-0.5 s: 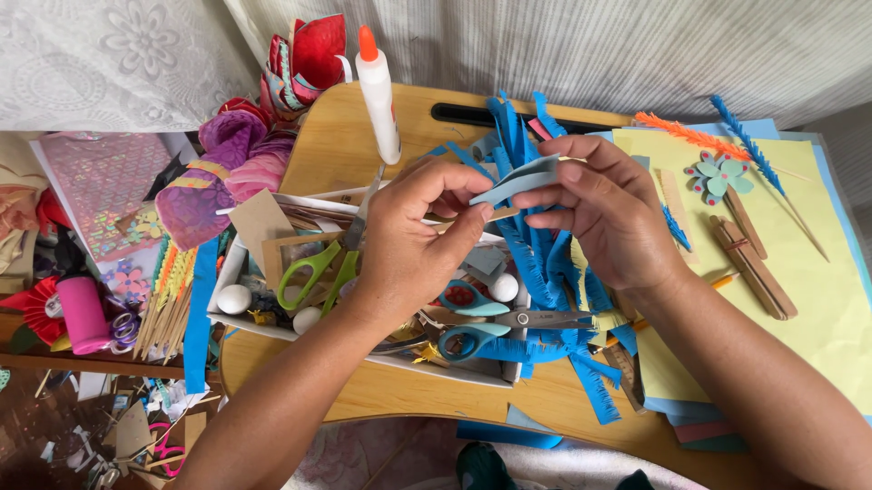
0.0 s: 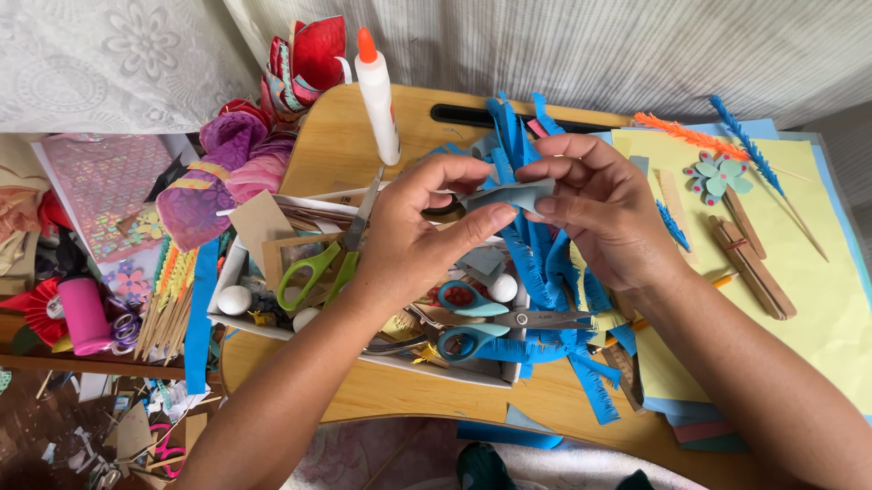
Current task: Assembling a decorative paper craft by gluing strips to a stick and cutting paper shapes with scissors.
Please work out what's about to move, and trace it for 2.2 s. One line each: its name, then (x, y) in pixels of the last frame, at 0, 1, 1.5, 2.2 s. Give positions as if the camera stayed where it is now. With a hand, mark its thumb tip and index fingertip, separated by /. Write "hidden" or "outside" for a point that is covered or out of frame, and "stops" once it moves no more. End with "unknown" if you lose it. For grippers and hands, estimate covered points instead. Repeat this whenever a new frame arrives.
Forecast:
light blue paper square: (510, 197) (487, 201) (623, 81) (441, 134)
left hand: (509, 212)/(490, 174) (450, 167)/(455, 182) (407, 138)/(409, 124) (423, 150)/(431, 120)
right hand: (537, 205)/(541, 147) (521, 243)/(505, 199) (630, 148)/(644, 72) (509, 209)/(485, 211)

